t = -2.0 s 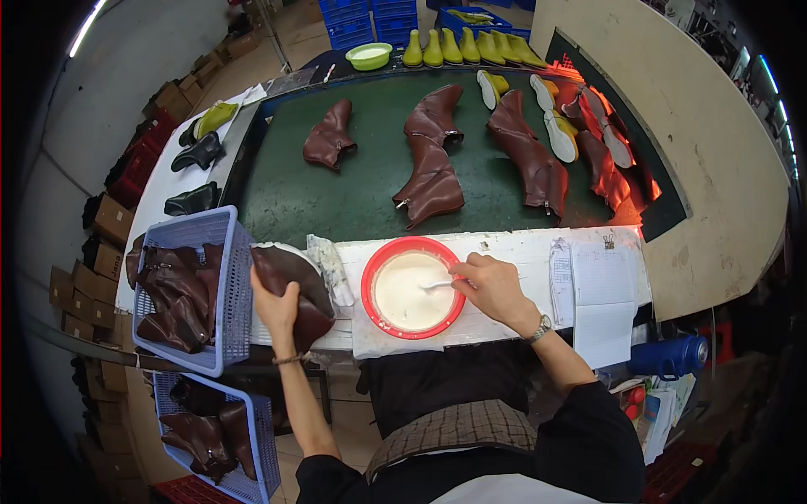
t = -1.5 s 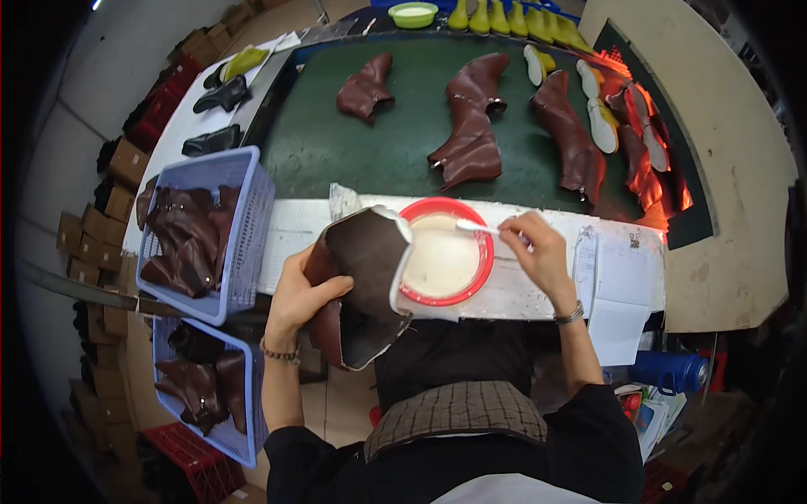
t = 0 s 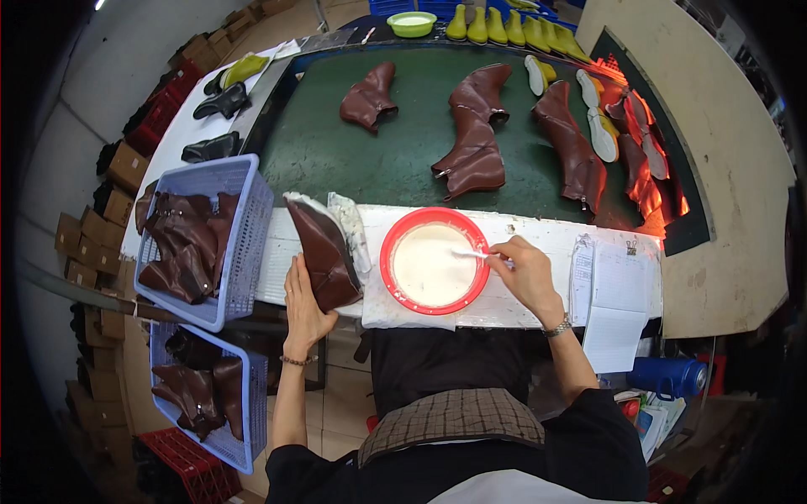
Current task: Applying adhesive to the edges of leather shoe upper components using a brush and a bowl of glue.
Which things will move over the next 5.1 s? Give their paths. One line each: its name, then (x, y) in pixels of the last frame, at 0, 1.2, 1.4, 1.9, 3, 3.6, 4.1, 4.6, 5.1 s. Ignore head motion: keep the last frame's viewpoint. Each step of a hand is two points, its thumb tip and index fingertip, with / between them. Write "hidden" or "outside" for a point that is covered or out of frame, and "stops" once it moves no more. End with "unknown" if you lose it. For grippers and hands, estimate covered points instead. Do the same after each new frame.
white and purple toothbrush: (474, 255) (465, 236) (462, 202) (467, 220) (521, 229) (483, 255) (470, 244) (457, 275) (460, 250)
brown leather boot upper: (324, 255) (395, 260) (416, 278) (382, 251) (374, 224) (365, 223) (378, 227) (352, 214) (336, 239)
left hand: (329, 306)/(300, 254) (384, 340)/(342, 275) (384, 350)/(357, 290) (382, 343)/(323, 269) (377, 294)/(339, 250) (373, 298)/(321, 240) (379, 303)/(337, 253) (383, 291)/(313, 252) (342, 316)/(287, 252)
right hand: (490, 259)/(492, 253) (483, 230)/(484, 219) (485, 216)/(483, 206) (487, 232)/(488, 217) (483, 250)/(486, 245) (501, 261)/(504, 250) (488, 254)/(489, 241) (476, 277)/(476, 261) (473, 256)/(478, 251)

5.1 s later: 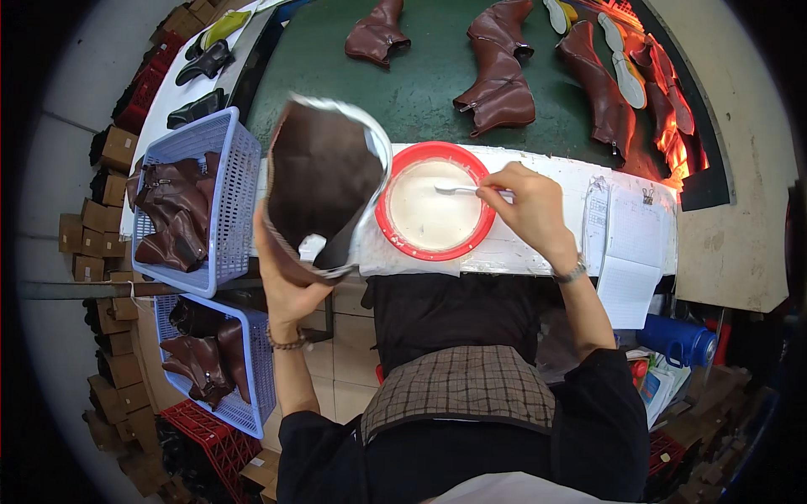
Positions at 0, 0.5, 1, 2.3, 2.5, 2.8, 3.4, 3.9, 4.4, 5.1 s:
white and purple toothbrush: (464, 190) (436, 185) (430, 184) (531, 148) (537, 146) (520, 143) (526, 139) (472, 205) (484, 199) (481, 199)
brown leather boot upper: (323, 186) (344, 252) (369, 265) (362, 90) (374, 94) stops
brown leather boot upper: hidden hidden hidden (204, 195) (204, 195) (204, 192) (281, 172) (306, 221) (296, 203) (285, 212)
left hand: (336, 272)/(270, 208) (294, 323)/(304, 263) (306, 315)/(328, 257) (371, 126)/(362, 86) (295, 102)/(282, 74) (216, 197)/(201, 207) (249, 191)/(245, 176) (299, 202)/(267, 180) (290, 191)/(256, 154) (563, 178)/(561, 173)
right hand: (478, 197)/(484, 191) (463, 184)/(460, 166) (457, 185)/(452, 172) (532, 162)/(523, 164) (540, 164)/(531, 164) (520, 161)/(515, 160) (525, 160)/(518, 156) (487, 205)/(489, 201) (501, 204)/(501, 195) (491, 210)/(493, 193)

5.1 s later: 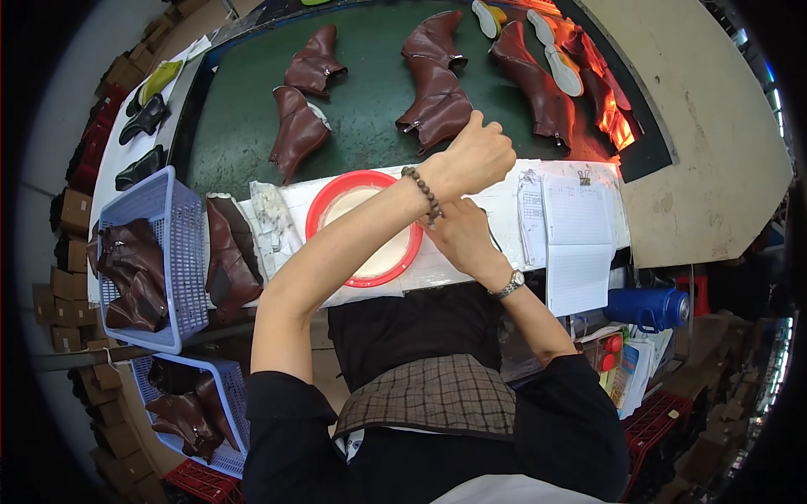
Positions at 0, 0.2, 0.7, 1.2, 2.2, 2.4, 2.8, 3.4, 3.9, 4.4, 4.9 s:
white and purple toothbrush: (412, 216) (411, 216) (404, 219) (402, 216) (415, 211) (421, 209) (380, 215) (400, 218) (419, 203) (395, 185) (378, 252)
brown leather boot upper: (232, 258) (232, 258) (232, 258) (232, 258) (238, 250) (272, 280) (296, 298) (260, 251) (256, 252) (313, 235) (274, 192)
thin bent metal rod: (493, 236) (493, 236) (490, 236) (510, 227) (544, 211) stops
left hand: (492, 180)/(489, 176) (490, 211)/(482, 209) (485, 210)/(484, 210) (484, 170)/(501, 156) (238, 241)/(212, 221) (275, 268)/(264, 237) (298, 282)/(293, 250) (278, 253)/(222, 223) (278, 300)/(242, 256) (323, 306)/(293, 272) (311, 264)/(251, 232)
right hand: (424, 225)/(423, 208) (428, 222)/(425, 212) (428, 225)/(423, 216) (425, 223)/(425, 218) (436, 214)/(436, 205) (439, 218)/(438, 206) (402, 218)/(395, 204) (418, 214)/(418, 208) (435, 209)/(436, 201) (412, 194)/(410, 181) (401, 249)/(395, 235)

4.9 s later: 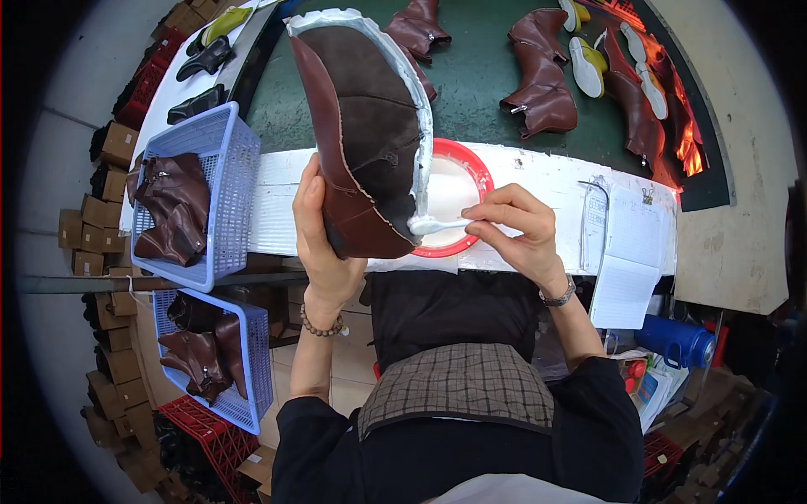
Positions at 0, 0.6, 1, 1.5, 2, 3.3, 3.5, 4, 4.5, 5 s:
white and purple toothbrush: (449, 224) (466, 195) (443, 182) (436, 187) (404, 199) (518, 139) (515, 138) (519, 135) stops
brown leather boot upper: (426, 86) (426, 86) (426, 86) (426, 86) (426, 86) (419, 102) (424, 100) (436, 90) stops
brown leather boot upper: (363, 139) (354, 220) (335, 242) (381, 255) (431, 281) (336, 36) stops
left hand: (375, 224)/(322, 179) (316, 272)/(298, 223) (316, 290)/(309, 233) (344, 289)/(332, 229) (368, 306)/(399, 276) (415, 64)/(382, 55) (431, 66)/(388, 47) (393, 66)/(388, 42) (308, 245)/(301, 219) (203, 337)/(177, 353)
right hand: (473, 226)/(470, 210) (483, 189)/(489, 186) (470, 187)/(467, 170) (458, 186)/(452, 173) (431, 193)/(423, 178) (517, 159)/(515, 157) (515, 158)/(513, 155) (518, 153)/(513, 151) (525, 143)/(520, 140) (524, 144)/(520, 142)

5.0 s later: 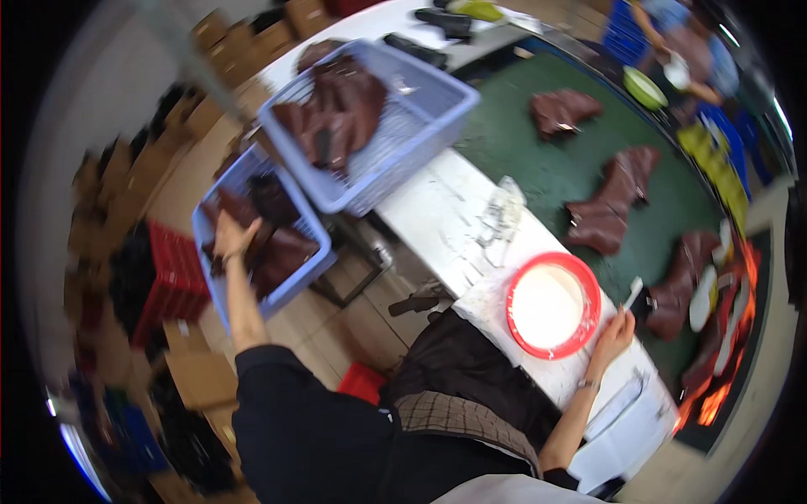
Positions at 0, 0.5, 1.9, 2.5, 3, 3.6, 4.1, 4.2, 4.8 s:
white and purple toothbrush: (629, 300) (632, 302) (563, 322) (576, 317) (585, 320) (586, 323) (546, 334) (567, 317) (576, 304)
brown leather boot upper: (233, 227) (286, 201) (508, 283) (464, 225) (491, 230) (562, 237) (566, 234) (540, 236) (466, 275)
left hand: (265, 219)/(230, 207) (288, 228)/(276, 211) (516, 260)/(529, 240) (450, 264)/(451, 186) (448, 272)/(468, 217) (512, 301)/(518, 241) (510, 261)/(534, 245) (486, 268)/(501, 217) (404, 301)/(443, 276)
right hand: (624, 315)/(622, 310) (621, 313)/(619, 310) (571, 333)/(578, 325) (586, 330)/(589, 327) (588, 338)/(593, 332) (592, 337)/(604, 329) (559, 349)/(565, 341) (574, 334)/(577, 329) (586, 319)/(593, 311)

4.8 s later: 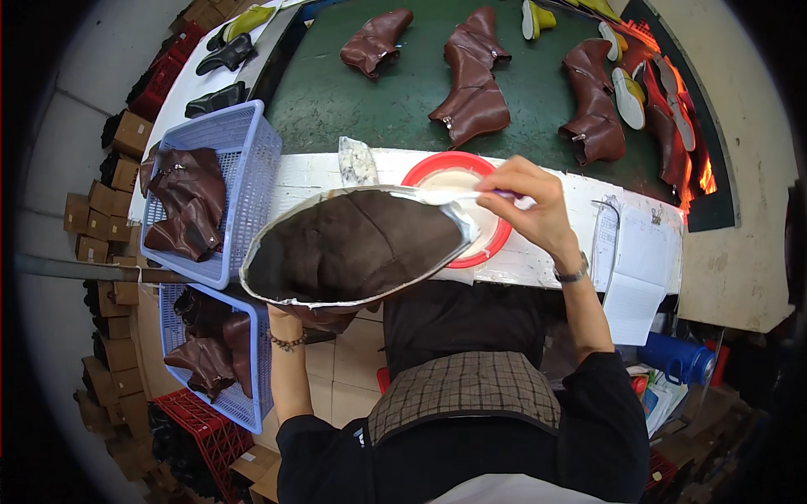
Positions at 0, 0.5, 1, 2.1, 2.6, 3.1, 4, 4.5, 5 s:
white and purple toothbrush: (462, 195) (451, 197) (443, 209) (550, 159) (543, 160) (537, 158) (485, 200) (492, 189) (472, 215)
brown leather boot upper: (353, 252) (402, 268) (446, 280) (361, 84) (357, 97) stops
brown leather boot upper: (183, 229) (183, 229) (183, 229) (183, 229) (189, 218) (190, 190) (311, 220) (372, 252) (377, 238)
left hand: (326, 314)/(338, 267) (352, 304)/(380, 261) (367, 325)/(411, 292) (346, 117)/(343, 91) (216, 209)/(196, 203) (182, 228)/(142, 210) (318, 202)/(278, 170) (376, 225)/(383, 209) (360, 194)/(361, 173)
right hand: (485, 201)/(485, 188) (472, 197)/(467, 183) (461, 205)/(458, 191) (548, 175)/(542, 178) (544, 177)/(539, 179) (537, 175)/(533, 176) (504, 203)/(504, 195) (509, 195)/(510, 181) (490, 220)/(490, 208)

